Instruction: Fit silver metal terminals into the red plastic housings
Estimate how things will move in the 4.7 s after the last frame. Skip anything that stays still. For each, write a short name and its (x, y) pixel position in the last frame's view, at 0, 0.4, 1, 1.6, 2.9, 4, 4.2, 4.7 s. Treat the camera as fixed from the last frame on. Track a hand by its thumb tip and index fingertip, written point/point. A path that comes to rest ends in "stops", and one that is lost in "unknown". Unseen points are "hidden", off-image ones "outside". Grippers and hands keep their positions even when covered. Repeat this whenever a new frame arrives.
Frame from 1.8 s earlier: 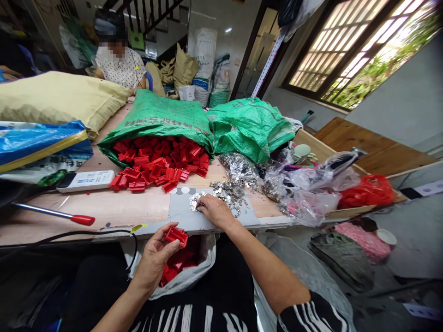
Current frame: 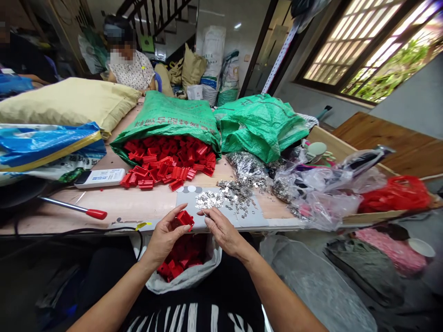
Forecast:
red plastic housing: (184, 219) (186, 216) (186, 216) (185, 217) (175, 251) (174, 233) (178, 238) (180, 236)
left hand: (190, 225)/(186, 205) (189, 222)/(191, 209) (188, 223)/(192, 208) (190, 223)/(191, 212) (180, 244)/(173, 252) (175, 239)/(175, 218) (179, 241)/(180, 226) (186, 242)/(183, 226)
right hand: (206, 220)/(198, 215) (201, 224)/(196, 222) (199, 223)/(195, 224) (197, 224)/(192, 222) (194, 225)/(187, 228) (175, 247)/(167, 236) (190, 247)/(183, 234) (245, 219)/(246, 219)

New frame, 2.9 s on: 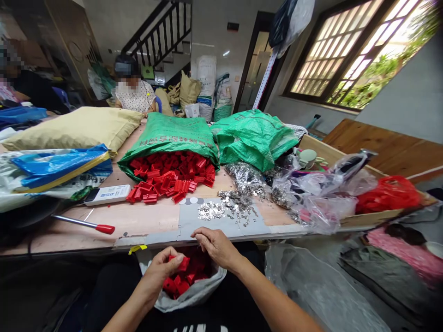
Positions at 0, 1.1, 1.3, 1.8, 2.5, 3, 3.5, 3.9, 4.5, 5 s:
red plastic housing: (179, 263) (178, 244) (182, 249) (184, 247) (189, 239) (192, 245) (192, 246) (193, 247) (193, 247) (193, 252)
small yellow-handled awl: hidden hidden hidden hidden (244, 232) (209, 243) (210, 245) (210, 245) (212, 242) (214, 240)
silver metal terminal: hidden hidden hidden hidden (231, 227) (199, 239) (200, 240) (200, 240) hidden hidden
left hand: (184, 255)/(178, 265) (179, 251)/(178, 229) (183, 253)/(184, 238) (190, 252)/(186, 238) (192, 245)/(188, 232) (195, 249)/(195, 236) (195, 249)/(194, 238) (196, 249)/(196, 237) (197, 252)/(196, 238) (199, 256)/(199, 241)
right hand: (197, 235)/(191, 239) (180, 257)/(172, 246) (194, 256)/(186, 244) (247, 228)/(248, 228) (235, 227)/(233, 227) (205, 244)/(200, 244) (207, 245)/(201, 245) (206, 245)/(200, 247) (208, 243)/(202, 244) (201, 248)/(206, 243)

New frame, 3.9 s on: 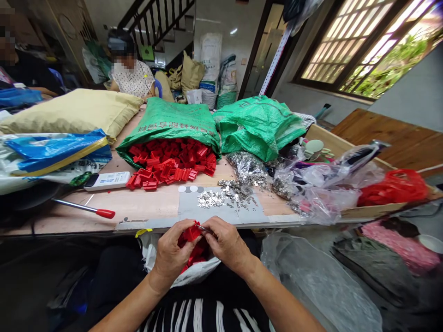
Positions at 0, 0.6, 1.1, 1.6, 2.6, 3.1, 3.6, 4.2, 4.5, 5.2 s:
red plastic housing: (192, 232) (192, 233) (193, 237) (197, 241) (183, 227) (183, 226) (183, 223) (185, 227) (186, 226) (183, 211)
small yellow-handled awl: (210, 231) (212, 229) (214, 227) (214, 234) hidden hidden (226, 204) hidden hidden (211, 209)
left hand: (195, 235)/(195, 224) (197, 237)/(196, 224) (198, 241)/(199, 227) (200, 246)/(202, 233) (184, 230)/(181, 220) (186, 229)/(182, 220) (183, 223)/(182, 209) (185, 228)/(183, 213) (188, 225)/(185, 211) (185, 214)/(183, 198)
right hand: (206, 232)/(200, 233) (207, 229)/(202, 231) (200, 234)/(206, 230) (205, 240)/(208, 234) (226, 205)/(223, 205) (220, 203)/(220, 204) (218, 202)/(217, 204) (221, 203)/(220, 204) (223, 200)/(223, 201) (199, 211)/(201, 209)

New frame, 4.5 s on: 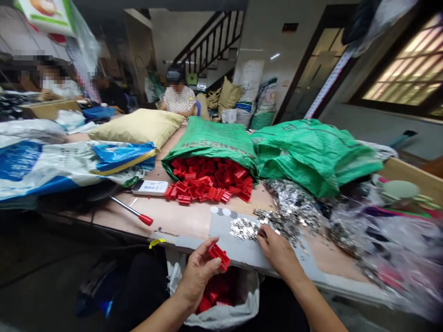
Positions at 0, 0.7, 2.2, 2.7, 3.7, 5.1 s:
red plastic housing: (219, 257) (218, 239) (219, 246) (219, 245) (218, 248) (223, 262)
silver metal terminal: hidden (237, 243) (227, 253) (225, 252) hidden hidden
left hand: (222, 258)/(218, 238) (220, 243)/(217, 223) (222, 252)/(229, 238) (222, 253)/(228, 240) (227, 256)/(224, 243) (216, 248)/(224, 252)
right hand: (259, 235)/(259, 236) (236, 245)/(236, 241) (235, 258)/(229, 255) (232, 256)/(227, 256) (242, 263)/(233, 245) (234, 256)/(223, 258)

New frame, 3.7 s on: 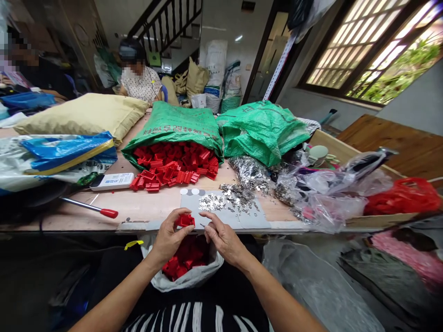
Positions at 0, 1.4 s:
red plastic housing: (185, 220) (189, 230)
left hand: (193, 225)/(191, 215) (184, 221)/(190, 222)
right hand: (206, 227)/(199, 215) (196, 222)/(190, 227)

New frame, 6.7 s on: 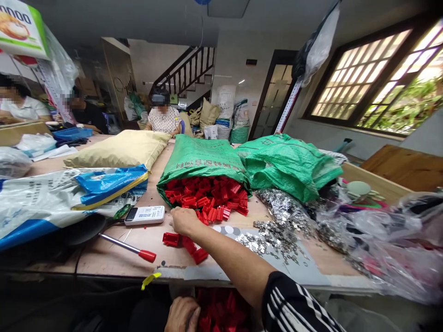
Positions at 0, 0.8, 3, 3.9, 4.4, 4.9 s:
red plastic housing: hidden (199, 255) (146, 220) (229, 248) (227, 247) (225, 246)
left hand: (195, 308)/(199, 309) (201, 291)/(206, 280) (133, 218)/(135, 205) (227, 247)/(224, 234) (226, 250)/(223, 235) (226, 250)/(221, 235)
right hand: (171, 225)/(172, 216) (283, 298)/(275, 289) unknown

